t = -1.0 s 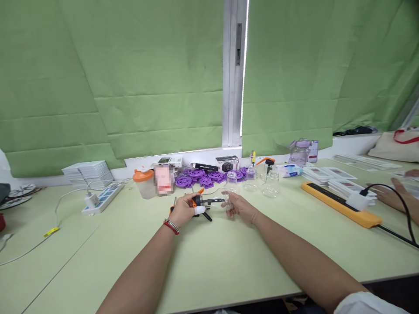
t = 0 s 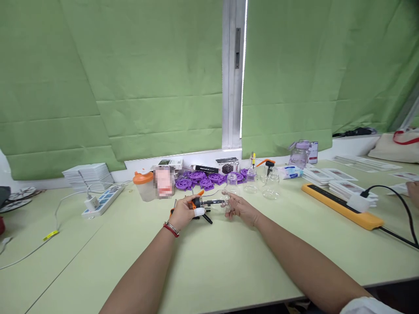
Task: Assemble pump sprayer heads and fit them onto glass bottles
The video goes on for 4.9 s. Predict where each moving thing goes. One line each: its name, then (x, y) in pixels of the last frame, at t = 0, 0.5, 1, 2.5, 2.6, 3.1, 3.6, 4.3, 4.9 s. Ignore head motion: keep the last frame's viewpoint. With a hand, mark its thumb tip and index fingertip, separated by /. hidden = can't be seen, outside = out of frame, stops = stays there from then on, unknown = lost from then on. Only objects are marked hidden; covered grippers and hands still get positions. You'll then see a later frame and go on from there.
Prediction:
black and orange pump sprayer head: (199, 201) (199, 202) (199, 202) (194, 194) (194, 195) (122, 194) (112, 204) stops
clear glass bottle: (217, 202) (218, 203) (217, 203) (214, 202) (214, 201) (127, 210) (117, 221) (121, 220) (121, 220)
clear glass bottle: (232, 183) (232, 183) (232, 183) (232, 183) (232, 183) (232, 183) (232, 186) (231, 189) (230, 196)
left hand: (205, 213)/(202, 197) (205, 213)/(203, 197) (206, 215)/(203, 198) (206, 204)/(193, 186) (207, 204)/(197, 188) (137, 198)/(116, 194) (129, 209)/(105, 207) (193, 212)/(200, 200) (195, 215)/(200, 204)
right hand: (229, 198)/(222, 191) (229, 199)/(223, 191) (228, 201)/(223, 191) (224, 206)/(220, 190) (222, 208)/(220, 190) (232, 195)/(243, 183) (229, 196)/(237, 185) (227, 200)/(234, 186) (226, 203)/(230, 190)

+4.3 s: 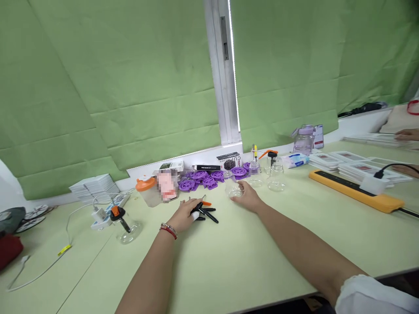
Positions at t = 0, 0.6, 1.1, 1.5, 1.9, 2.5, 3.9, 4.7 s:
black and orange pump sprayer head: (198, 208) (200, 209) (196, 200) (194, 198) (196, 198) (205, 204) stops
clear glass bottle: (232, 187) (231, 194) (232, 194) (230, 193) (229, 194) (223, 201) stops
left hand: (198, 214)/(204, 200) (200, 216)/(204, 205) (197, 207)/(196, 193) (195, 203)/(195, 192) (197, 205)/(196, 193) (206, 212)/(208, 198) stops
right hand: (231, 198)/(238, 183) (230, 201)/(233, 186) (237, 195)/(237, 184) (241, 190)/(238, 182) (240, 191)/(236, 182) (231, 199)/(227, 189) (231, 195)/(227, 197) (231, 190)/(228, 196)

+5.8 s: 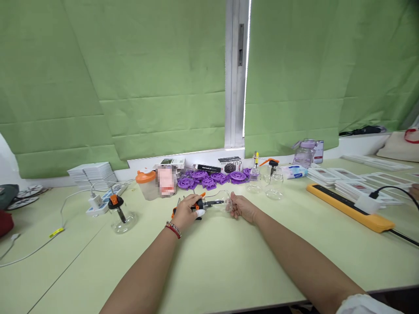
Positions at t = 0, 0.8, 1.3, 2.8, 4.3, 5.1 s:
left hand: (202, 211)/(205, 197) (202, 211)/(203, 197) (202, 211)/(204, 197) (202, 214)/(204, 203) (201, 200)/(200, 205) (200, 201)/(201, 204)
right hand: (230, 192)/(227, 205) (230, 198)/(226, 192) (230, 198)/(225, 192) (229, 201)/(223, 199) (227, 199)/(224, 204) (228, 193)/(222, 205)

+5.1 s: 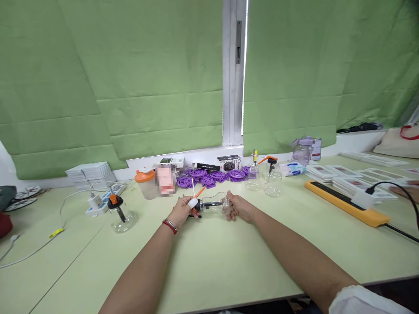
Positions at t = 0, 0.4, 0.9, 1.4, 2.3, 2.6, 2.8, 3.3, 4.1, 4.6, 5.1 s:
black and orange pump sprayer head: (198, 205) (198, 205) (198, 205) (198, 205) (194, 192) (155, 185) (149, 192) (141, 195) (140, 197) stops
clear glass bottle: (218, 205) (218, 204) (218, 205) (217, 206) (212, 203) (163, 202) (155, 208) (149, 212) stops
clear glass bottle: (274, 184) (274, 184) (274, 184) (274, 184) (274, 184) (274, 184) (274, 184) (274, 184) (272, 177) (240, 187) (241, 189)
left hand: (200, 199)/(200, 202) (200, 199)/(200, 202) (199, 199)/(200, 202) (199, 199)/(199, 203) (198, 195)/(195, 185) (164, 187)/(154, 179) (155, 192)/(147, 188) (148, 195)/(138, 193) (162, 192)/(152, 183) (195, 211)/(194, 205) (201, 209)/(199, 204)
right hand: (227, 191)/(221, 203) (225, 195)/(220, 200) (225, 200)/(220, 196) (225, 196)/(221, 202) (222, 197)/(213, 198) (229, 189)/(227, 189) (246, 185)/(248, 185) (267, 186)/(284, 183) (264, 186)/(284, 183) (244, 196)/(246, 179) (239, 193)/(243, 183)

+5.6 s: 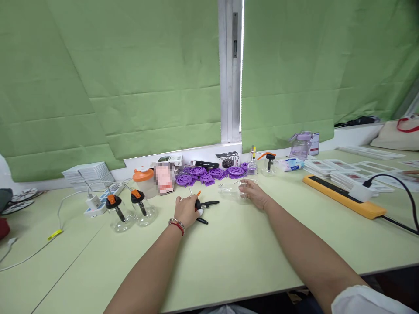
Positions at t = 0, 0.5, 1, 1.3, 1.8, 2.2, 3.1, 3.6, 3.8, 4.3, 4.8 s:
clear glass bottle: (232, 190) (229, 196) (223, 198) (223, 199) (223, 200) (222, 200) stops
left hand: (200, 210)/(198, 202) (203, 206)/(200, 197) (206, 209)/(205, 198) (206, 210)/(206, 197) (207, 210)/(206, 197) (206, 209)/(205, 196) stops
right hand: (240, 188)/(240, 182) (234, 190)/(233, 187) (228, 193)/(226, 190) (229, 194)/(227, 189) (228, 187)/(225, 191) (230, 193)/(225, 191) (230, 193)/(225, 190) (229, 191)/(225, 192) (229, 189)/(225, 194) stops

